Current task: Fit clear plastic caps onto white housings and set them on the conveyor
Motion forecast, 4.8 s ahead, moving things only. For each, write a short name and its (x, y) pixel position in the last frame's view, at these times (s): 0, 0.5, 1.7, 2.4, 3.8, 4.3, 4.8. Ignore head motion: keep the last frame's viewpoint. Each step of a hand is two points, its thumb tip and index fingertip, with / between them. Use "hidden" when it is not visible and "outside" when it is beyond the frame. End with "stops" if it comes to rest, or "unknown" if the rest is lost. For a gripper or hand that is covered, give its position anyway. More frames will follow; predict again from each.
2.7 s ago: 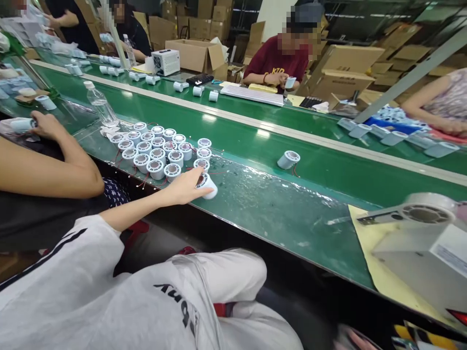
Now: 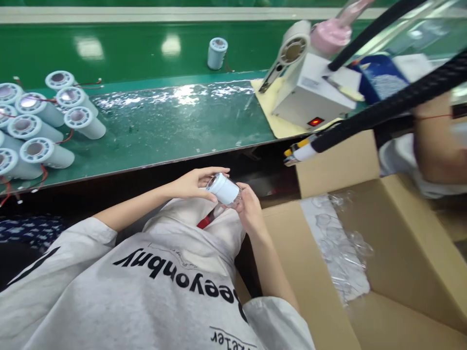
white cylindrical housing with wires: (223, 189) (273, 170) (235, 208) (234, 204) (198, 41) (165, 45) (165, 45)
white cylindrical housing with wires: hidden hidden (106, 148) (106, 148) hidden (74, 149) (132, 168)
clear plastic cap: (230, 193) (279, 176) (244, 211) (242, 208) (200, 44) (166, 49) (166, 49)
left hand: (218, 207)/(232, 172) (274, 178)/(279, 166) (221, 226)/(249, 198) (226, 221)/(240, 192) (204, 54)/(194, 47) (88, 161)/(114, 157) (157, 146)/(164, 169)
right hand: (242, 188)/(233, 187) (284, 175)/(268, 175) (258, 204)/(243, 203) (254, 218)/(238, 197) unknown

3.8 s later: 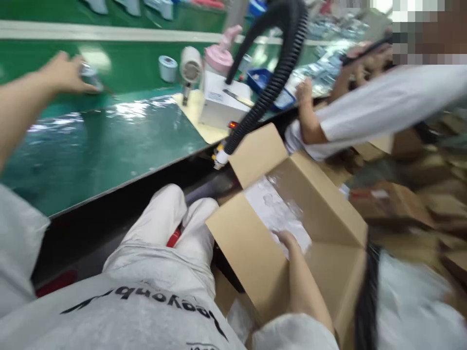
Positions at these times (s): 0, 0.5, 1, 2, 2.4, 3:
white cylindrical housing with wires: (90, 76) (151, 77) stops
white cylindrical housing with wires: hidden outside (8, 239) (144, 228) (146, 229) (149, 236)
clear plastic cap: (92, 79) (152, 80) stops
clear plastic cap: hidden hidden (184, 218) (163, 228) (171, 231) (165, 233)
left hand: (113, 84)/(103, 77) outside/(15, 213) (65, 190)/(87, 211) (156, 243)/(166, 209) (154, 241)/(164, 208) (151, 255)/(168, 215)

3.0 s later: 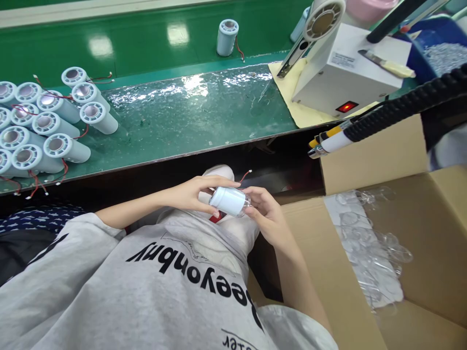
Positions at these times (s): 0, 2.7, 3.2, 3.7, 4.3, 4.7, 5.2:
white cylindrical housing with wires: (228, 200) (182, 31) stops
white cylindrical housing with wires: (98, 118) (98, 118) (103, 126) (164, 146) (221, 188) (227, 195) (229, 194)
clear plastic cap: (242, 203) (182, 36) stops
clear plastic cap: hidden hidden hidden (373, 217) (243, 193) (241, 200) (249, 202)
left hand: (222, 219)/(243, 188) (174, 58)/(171, 41) (94, 138)/(105, 140) (156, 122)/(165, 147) (231, 187)/(234, 187) (226, 211)/(242, 187) (225, 211)/(242, 179)

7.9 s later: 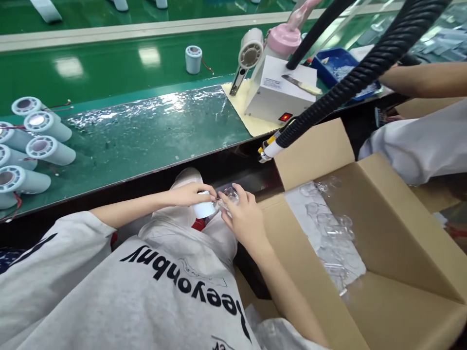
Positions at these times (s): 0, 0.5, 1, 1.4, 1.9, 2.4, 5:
white cylindrical housing with wires: (204, 206) (204, 203) (204, 207) (205, 211) (205, 212) (207, 212) (155, 69)
white cylindrical housing with wires: (51, 151) (51, 151) (51, 151) (51, 151) (51, 151) (51, 151) (90, 157)
clear plastic cap: (229, 197) (217, 208) (223, 215) (217, 213) (214, 215) (215, 214) (155, 72)
left hand: (216, 199)/(216, 202) (204, 219)/(217, 195) (201, 225)/(217, 194) (197, 230)/(218, 199) (196, 230)/(218, 201) (199, 228)/(218, 202) (101, 135)/(120, 160)
right hand: (224, 209)/(216, 199) (218, 198)/(222, 209) (211, 223)/(213, 207) (214, 222)/(217, 203) (221, 207)/(216, 204) (222, 196)/(205, 217) unknown

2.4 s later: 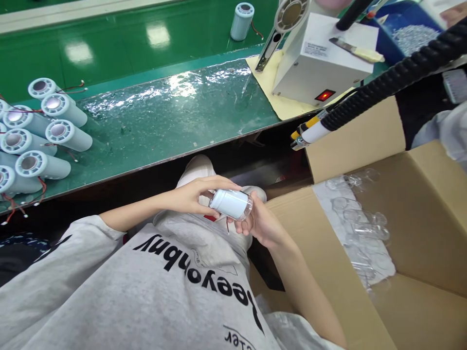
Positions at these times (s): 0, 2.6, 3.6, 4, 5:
white cylindrical housing with wires: (231, 203) (215, 24) stops
white cylindrical housing with wires: (69, 135) (108, 140) (205, 187) (211, 184) (221, 196)
clear plastic cap: (239, 206) (215, 28) stops
clear plastic cap: hidden hidden (234, 183) (230, 192) (237, 200)
left hand: (222, 220)/(244, 193) (117, 117)/(137, 146) (215, 186)/(219, 188) (222, 193)/(224, 180) (217, 214)/(236, 180)

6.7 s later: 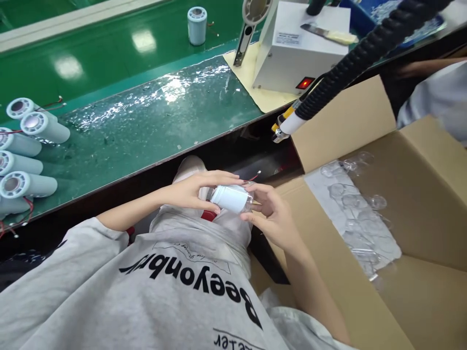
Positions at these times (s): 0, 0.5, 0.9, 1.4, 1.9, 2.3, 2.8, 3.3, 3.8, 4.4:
white cylindrical housing with wires: (229, 197) (227, 202) (226, 206) (235, 187) (260, 154) (241, 157) (229, 171) (213, 176) (190, 192) (203, 207)
clear plastic cap: (244, 201) (238, 205) (236, 209) (243, 193) (263, 162) (265, 170) (262, 184) (254, 190) (247, 205) (230, 193)
left hand: (221, 216)/(246, 185) (215, 221)/(244, 187) (213, 224)/(243, 191) (225, 204)/(246, 168) (260, 163)/(269, 145) (240, 170)/(244, 151) (222, 184)/(233, 185) (209, 194)/(215, 155) (192, 175)/(198, 186) (215, 196)/(216, 201)
right hand: (238, 214)/(243, 191) (245, 203)/(238, 194) (251, 193)/(230, 205) (247, 174)/(229, 192) (266, 148)/(252, 161) (273, 152)/(257, 174) (268, 167)/(251, 190) (270, 180)/(249, 193) (265, 207)/(255, 209) (228, 204)/(215, 190)

